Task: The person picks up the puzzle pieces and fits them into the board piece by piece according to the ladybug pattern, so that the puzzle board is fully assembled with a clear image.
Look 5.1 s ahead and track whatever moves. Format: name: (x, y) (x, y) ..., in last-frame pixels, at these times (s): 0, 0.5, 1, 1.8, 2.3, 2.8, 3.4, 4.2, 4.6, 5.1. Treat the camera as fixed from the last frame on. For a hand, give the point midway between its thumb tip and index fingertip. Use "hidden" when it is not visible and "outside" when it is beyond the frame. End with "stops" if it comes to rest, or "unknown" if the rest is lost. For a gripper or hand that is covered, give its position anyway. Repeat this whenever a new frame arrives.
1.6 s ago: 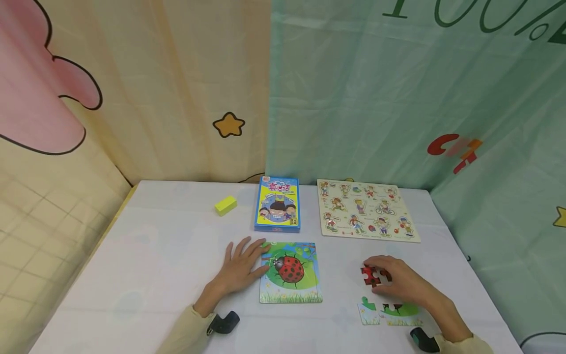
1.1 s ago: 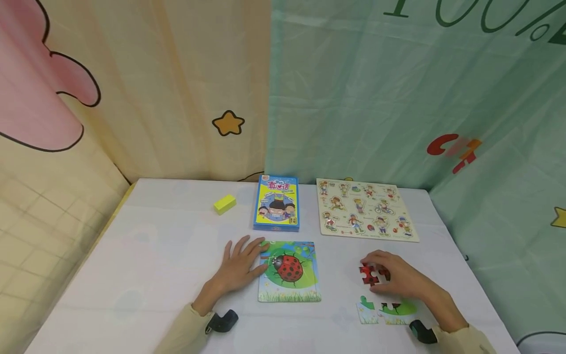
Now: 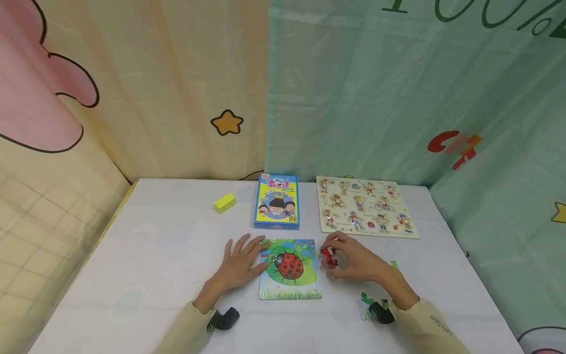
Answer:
red ladybug body puzzle piece: (329, 258) (298, 265) (290, 266) stops
right hand: (323, 264) (294, 271) (285, 273) (283, 274) (285, 272) (321, 264) (358, 267) (384, 275) stops

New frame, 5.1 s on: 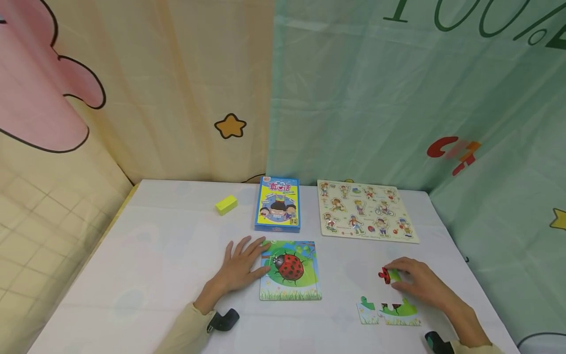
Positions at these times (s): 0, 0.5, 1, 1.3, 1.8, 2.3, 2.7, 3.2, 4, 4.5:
red and green puzzle piece: (390, 275) (390, 279) (383, 269) (369, 262) (320, 261) (305, 265) stops
right hand: (387, 279) (387, 281) (381, 272) (368, 265) (318, 263) (302, 267) (301, 269) (301, 269) (303, 263) (338, 281)

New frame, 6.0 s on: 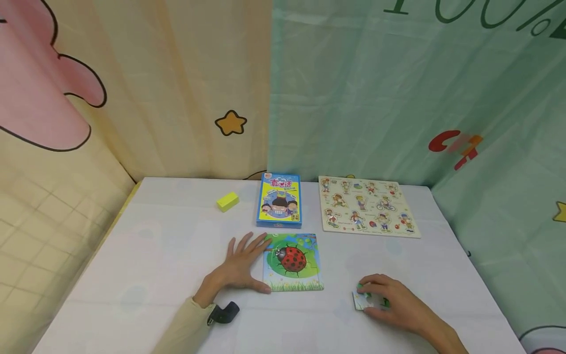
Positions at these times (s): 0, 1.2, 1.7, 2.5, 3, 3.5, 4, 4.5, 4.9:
pale blue and green corner puzzle piece: (363, 299) (278, 280) stops
right hand: (359, 305) (276, 283) (274, 282) (274, 282) (274, 282) (275, 283) (315, 282) (375, 299) (385, 305)

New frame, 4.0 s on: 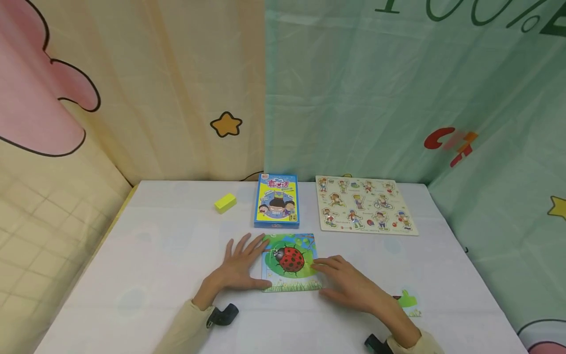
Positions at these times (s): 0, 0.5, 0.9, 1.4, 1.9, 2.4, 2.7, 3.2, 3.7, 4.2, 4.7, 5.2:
green puzzle piece with dark ladybug legs: (389, 305) (389, 305) (391, 303) (387, 298) (362, 283) (361, 273) (362, 272) (347, 269) (310, 270) (295, 276) (292, 278) (291, 278)
light green grass corner puzzle piece: (409, 304) (409, 304) (406, 303) (403, 300) (376, 285) (372, 279) (372, 280) stops
right hand: (313, 282) (374, 298) (383, 303) (379, 301) (354, 286) (352, 276) (353, 276) (339, 271) (306, 277) (289, 284) (285, 285) (283, 284)

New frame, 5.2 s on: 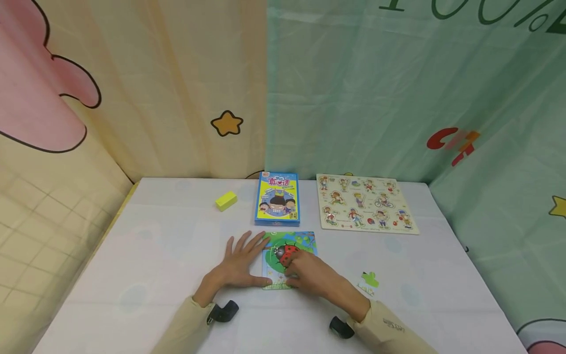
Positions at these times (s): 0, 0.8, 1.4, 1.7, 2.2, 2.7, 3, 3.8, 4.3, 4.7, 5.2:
light green grass corner puzzle piece: (368, 282) (368, 282) (368, 282) (368, 282) (368, 282) (368, 282) (368, 282) (368, 282) (365, 282) (327, 272) (309, 274)
right hand: (283, 282) (283, 282) (285, 283) (287, 287) (289, 283) (300, 267) (310, 262) (370, 287) (362, 286) (327, 280) (310, 280)

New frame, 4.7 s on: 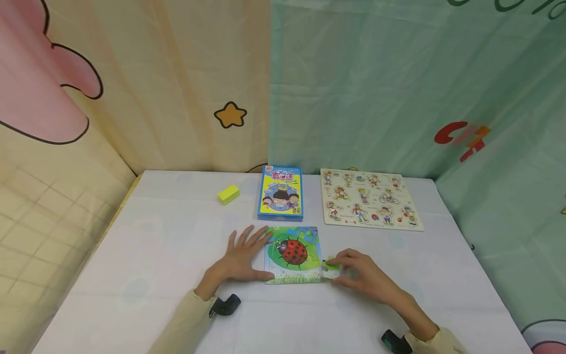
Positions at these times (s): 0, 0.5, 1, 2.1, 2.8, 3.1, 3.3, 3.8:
light green grass corner puzzle piece: (330, 269) (311, 270) (310, 271) (310, 271) (309, 272) (309, 272) (308, 272) hidden
right hand: (329, 276) (312, 276) (309, 275) stops

